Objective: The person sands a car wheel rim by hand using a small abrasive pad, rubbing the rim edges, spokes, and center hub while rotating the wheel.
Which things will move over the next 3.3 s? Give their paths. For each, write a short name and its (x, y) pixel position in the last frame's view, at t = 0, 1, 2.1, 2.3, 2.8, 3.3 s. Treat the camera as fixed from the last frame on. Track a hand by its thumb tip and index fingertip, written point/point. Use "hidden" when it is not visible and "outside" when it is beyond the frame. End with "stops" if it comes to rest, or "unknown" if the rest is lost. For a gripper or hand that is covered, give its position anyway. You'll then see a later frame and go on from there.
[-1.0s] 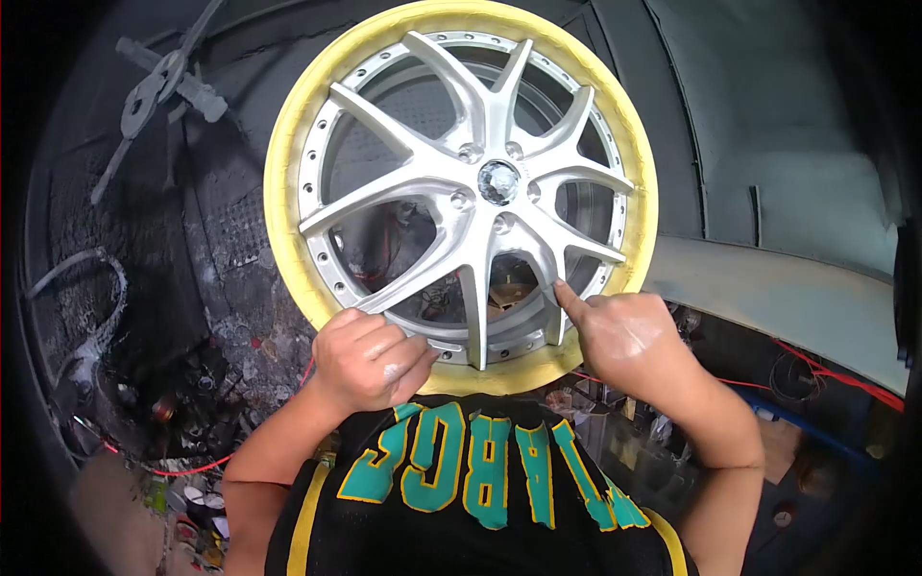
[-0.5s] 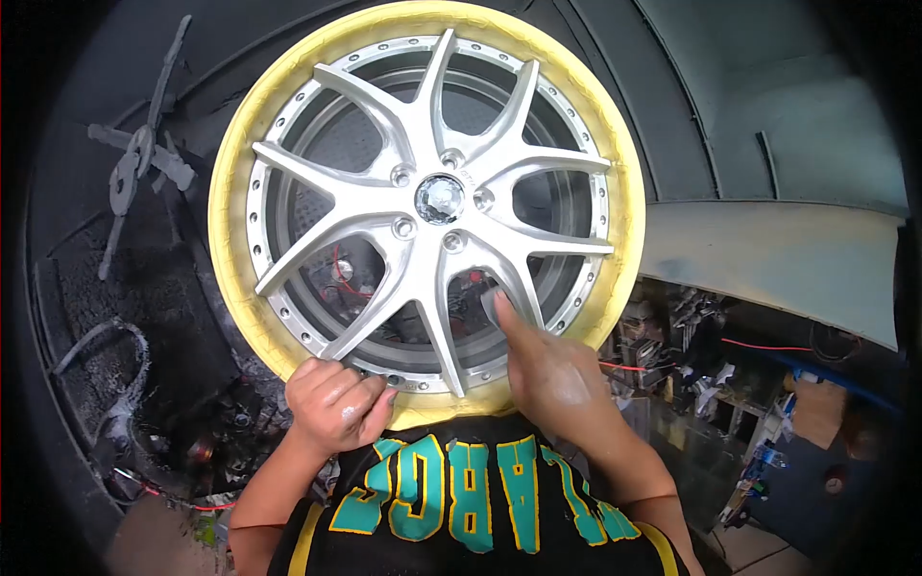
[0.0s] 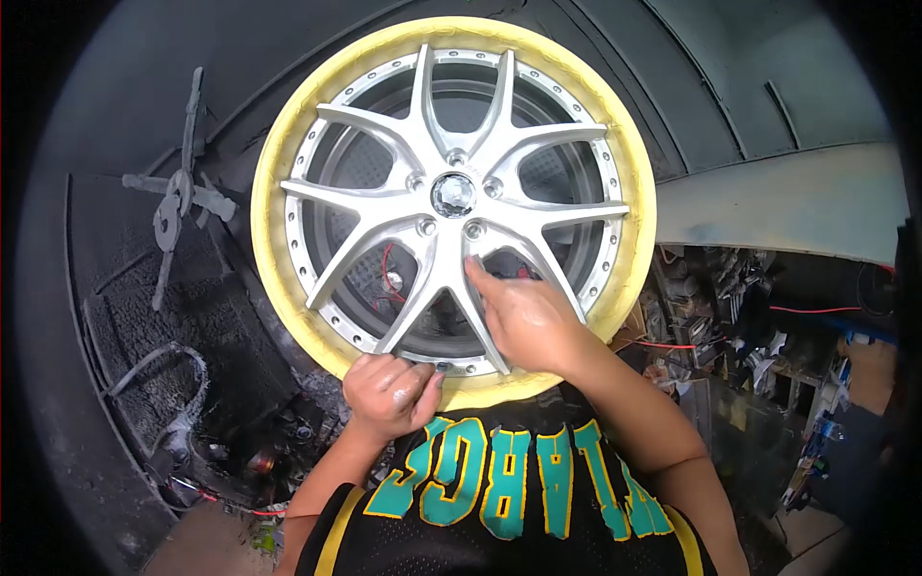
small gray abrasive pad: (470, 268) (641, 356) (743, 298) hidden hidden hidden
right hand: (491, 302)/(474, 257) (643, 378)/(638, 341) (732, 304)/(746, 298) (731, 282)/(730, 279) (595, 374)/(581, 375) (581, 374)/(552, 374)

